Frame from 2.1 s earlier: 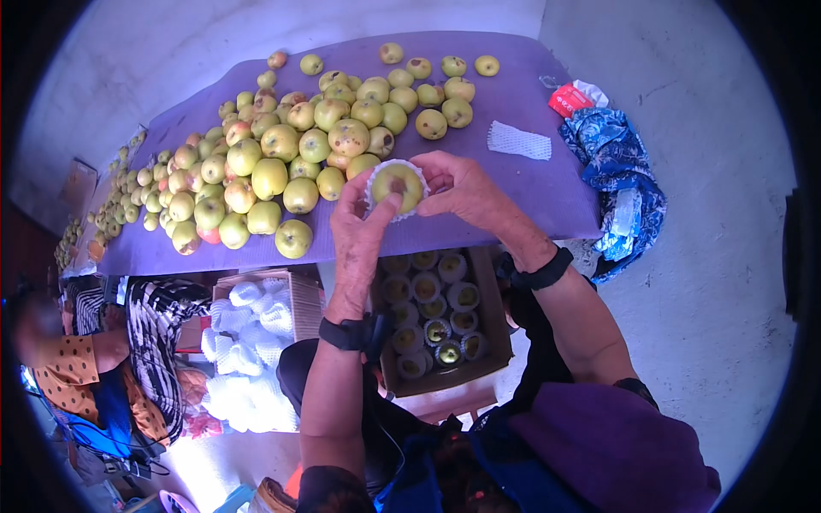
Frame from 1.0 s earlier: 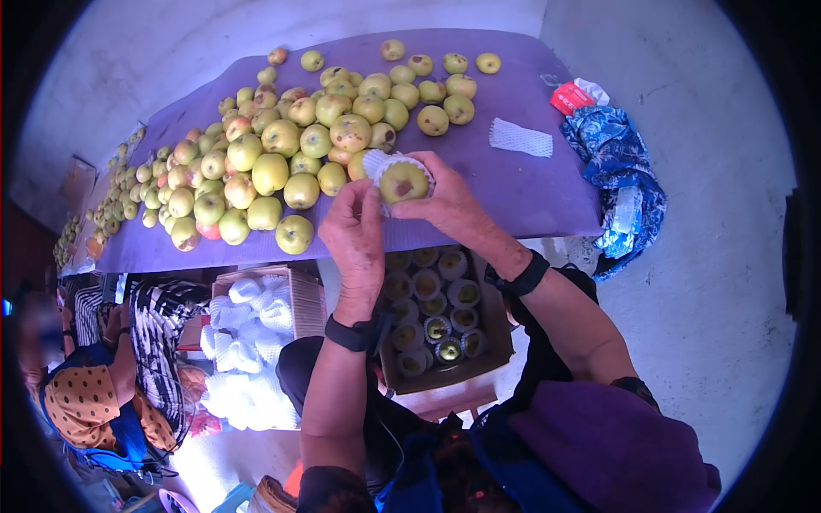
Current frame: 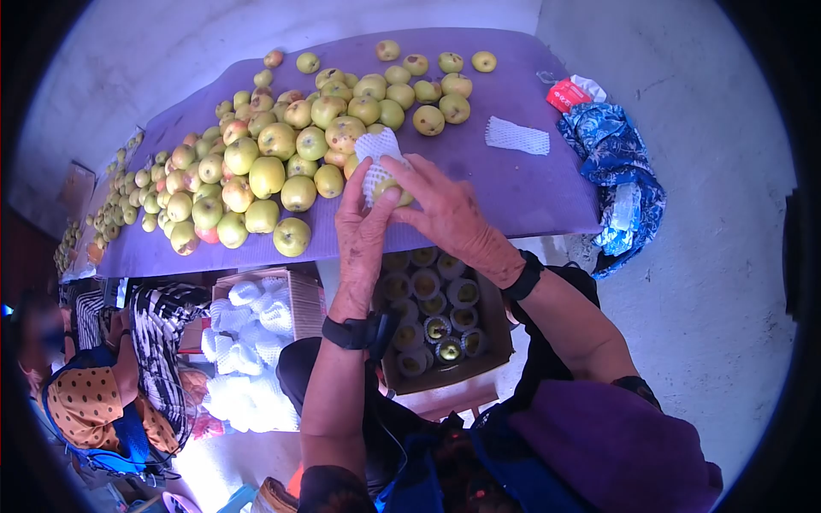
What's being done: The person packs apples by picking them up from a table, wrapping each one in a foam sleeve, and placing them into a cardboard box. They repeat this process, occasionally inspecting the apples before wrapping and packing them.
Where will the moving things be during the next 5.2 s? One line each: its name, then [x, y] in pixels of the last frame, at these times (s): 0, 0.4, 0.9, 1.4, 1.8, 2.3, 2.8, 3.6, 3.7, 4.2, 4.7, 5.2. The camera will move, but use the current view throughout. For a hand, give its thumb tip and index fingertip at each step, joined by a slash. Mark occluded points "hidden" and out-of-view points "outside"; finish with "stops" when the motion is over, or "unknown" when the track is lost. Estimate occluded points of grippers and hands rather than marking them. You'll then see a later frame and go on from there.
yellow-green apple with brown patch: [391, 190] [396, 187] [393, 188] [383, 186] [403, 188] [374, 192] [352, 210] [346, 213] [347, 215] [372, 215] [377, 220] [383, 216]
white foam net sleeve: [381, 165] [385, 160] [380, 162] [370, 164] [395, 158] [360, 161] [340, 201] [358, 204] [360, 206] [368, 210] [372, 219] [379, 220]
left hand: [394, 193]/[373, 162] [400, 198]/[378, 157] [395, 195]/[374, 161] [386, 193]/[366, 163] [405, 199]/[384, 162] [299, 192]/[354, 150] [309, 199]/[340, 173] [300, 195]/[334, 185] [301, 194]/[335, 187] [323, 195]/[351, 192] [358, 197]/[369, 192] [340, 196]/[368, 184]
right hand: [399, 217]/[388, 163] [398, 210]/[399, 159] [402, 205]/[398, 168] [397, 213]/[395, 179] [397, 165]/[391, 163] [362, 223]/[371, 149] [349, 259]/[353, 169] [386, 224]/[378, 213] [392, 221]/[380, 216] [381, 237]/[362, 207] [383, 243]/[365, 197] [383, 249]/[370, 180]

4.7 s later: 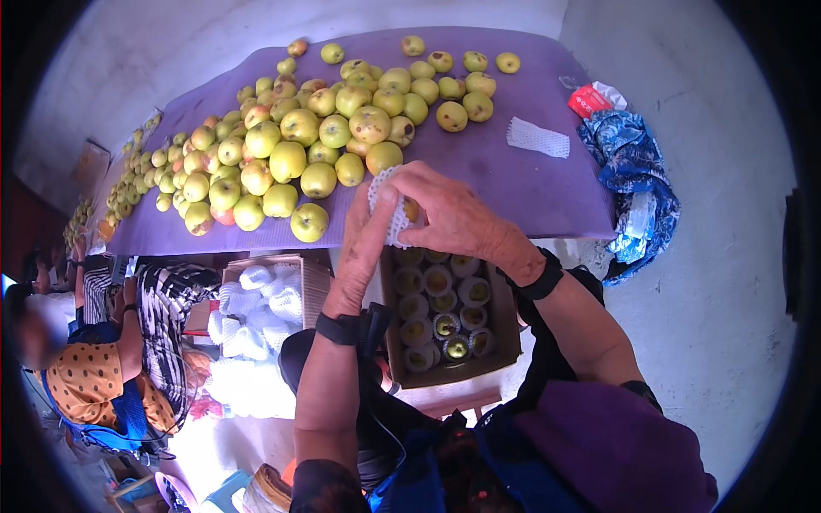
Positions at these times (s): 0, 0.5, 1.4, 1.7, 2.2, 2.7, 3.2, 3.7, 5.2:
yellow-green apple with brown patch: [399, 209] [405, 206] [405, 189] [408, 192] [416, 190] [445, 311] [450, 314] [445, 314] [442, 307]
white foam net sleeve: [394, 208] [401, 209] [398, 186] [404, 189] [415, 190] [442, 310] [450, 314] [445, 314] [442, 307]
left hand: [381, 185]/[391, 181] [363, 183]/[391, 174] [372, 192]/[353, 158] [390, 197]/[370, 185] [379, 200]/[369, 188] [324, 203]/[328, 189] [321, 209]/[328, 197] [358, 213]/[357, 203] [401, 231]/[390, 236]
right hand: [403, 232]/[388, 185] [403, 238]/[395, 168] [403, 192]/[405, 161] [403, 203]/[407, 174] [420, 190]/[413, 175] [445, 322]/[436, 293] [447, 310]/[448, 311] [444, 308]/[444, 311] [442, 317]/[447, 318]

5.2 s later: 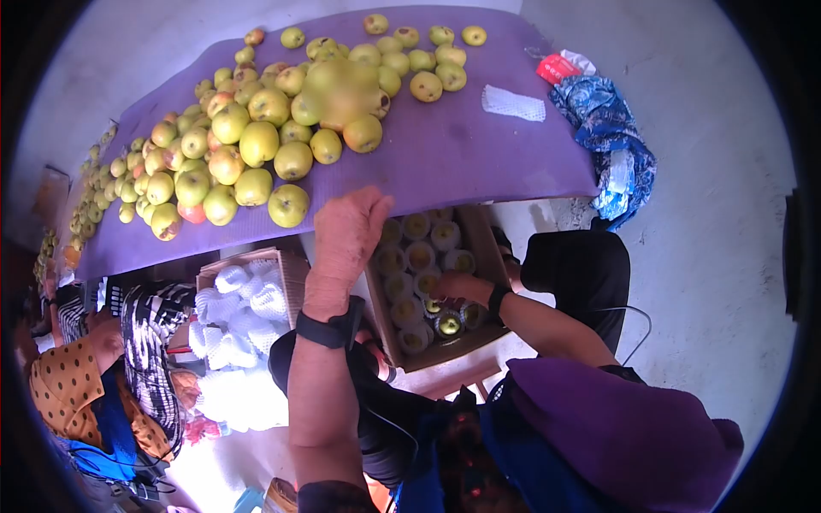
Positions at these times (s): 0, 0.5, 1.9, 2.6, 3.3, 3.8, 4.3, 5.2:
green apple: [289, 205] hidden [377, 184] stops
white foam net sleeve: [513, 104] [513, 104] [499, 98] [343, 159] [299, 229] [355, 279] [363, 287] [377, 297]
left hand: [389, 199]/[378, 206] [332, 191]/[318, 189] [391, 205]/[361, 164] [323, 185]/[322, 156] [310, 263]/[292, 250] [342, 283]/[321, 273] [339, 291]/[327, 283] [355, 299]/[344, 303]
right hand: [430, 293]/[435, 294] [410, 286]/[404, 278] [493, 117]/[491, 100] [409, 179]/[384, 166] [344, 233]/[325, 197] [368, 265]/[335, 256] [374, 290]/[337, 263] [375, 263]/[362, 257]

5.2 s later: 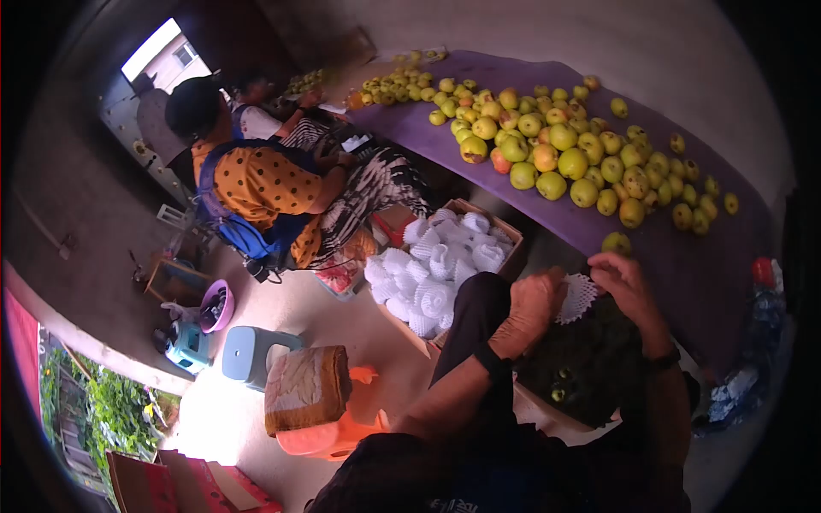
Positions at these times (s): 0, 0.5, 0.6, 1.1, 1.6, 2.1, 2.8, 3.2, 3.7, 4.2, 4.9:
green apple: [617, 246] [617, 246] [617, 246] [616, 246] [614, 248] [623, 253] [604, 281] [605, 283] [606, 282] [604, 283] [597, 280]
white foam net sleeve: [575, 296] [563, 313] [565, 305] [562, 287] [568, 272] [572, 276] [581, 256] [588, 266] [597, 278] [603, 277] [603, 276]
left hand: [564, 286]/[557, 282] [559, 294]/[554, 286] [562, 286]/[559, 276] [555, 267]/[549, 258] [562, 256]/[554, 249] [566, 261]/[558, 255] [578, 259]/[569, 254] [591, 269]/[586, 265] [593, 257]/[592, 259] [604, 276]/[591, 257] [599, 273]/[591, 258]
right hand: [596, 274]/[590, 267] [643, 250]/[646, 237] [628, 258]/[633, 235] [610, 262]/[623, 230] [619, 261]/[615, 233] [633, 253]/[617, 240] [615, 291]/[608, 252] [614, 293]/[601, 271] [610, 290]/[607, 269] [610, 289]/[613, 256] [613, 286]/[612, 261]

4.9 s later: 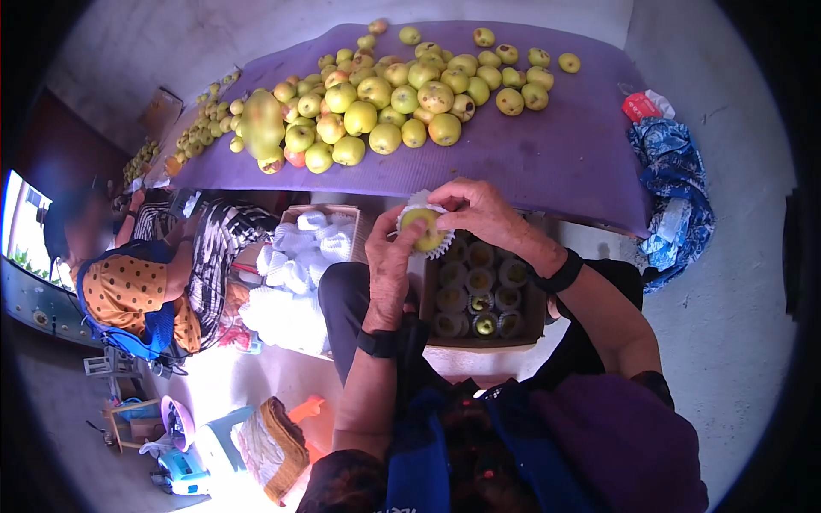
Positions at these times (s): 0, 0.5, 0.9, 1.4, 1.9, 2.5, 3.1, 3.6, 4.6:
green apple: [422, 230] [431, 222] [435, 228] [430, 224] [432, 234] [436, 229] [443, 211] [450, 182] [462, 157]
white foam net sleeve: [427, 221] [425, 210] [422, 219] [415, 215] [419, 223] [423, 216] [427, 201] [439, 169] [455, 140]
left hand: [417, 223]/[407, 208] [431, 228]/[413, 212] [436, 238]/[416, 208] [430, 234]/[407, 210] [434, 241]/[421, 208] [422, 219]/[421, 201] [422, 205]/[419, 195] [391, 170]/[434, 174] [416, 136]/[450, 135]
right hand: [442, 225]/[431, 200] [436, 244]/[421, 200] [439, 254]/[416, 201] [441, 253]/[415, 204] [443, 259]/[412, 208] [444, 252]/[418, 202] [443, 234]/[425, 186] [450, 205]/[443, 151] [446, 169]/[459, 125]

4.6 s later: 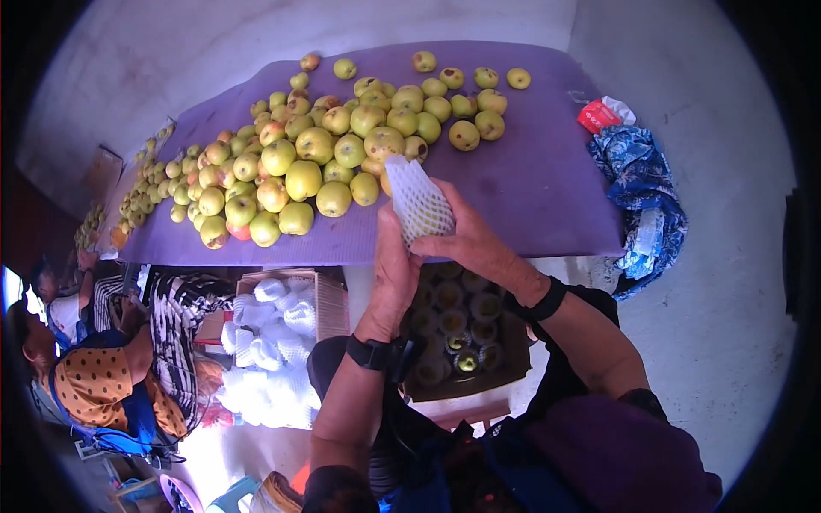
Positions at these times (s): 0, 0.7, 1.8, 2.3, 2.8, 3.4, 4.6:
green apple: [428, 223] [417, 238] [385, 231] [383, 243] [383, 243] [394, 244] [394, 265]
white foam net sleeve: [418, 204] [411, 235] [391, 228] [392, 241] [393, 241] [405, 245] [385, 263]
left hand: [374, 208]/[410, 193] [367, 213]/[414, 195] [346, 205]/[385, 199] [349, 211]/[379, 211] [351, 212]/[379, 219] [364, 211]/[390, 220] [378, 241]/[379, 222]
right hand: [416, 246]/[419, 183] [415, 272]/[406, 199] [427, 261]/[428, 244] [434, 279]/[430, 274] [434, 261]/[419, 252] [425, 268]/[412, 243] [396, 291]/[365, 256]

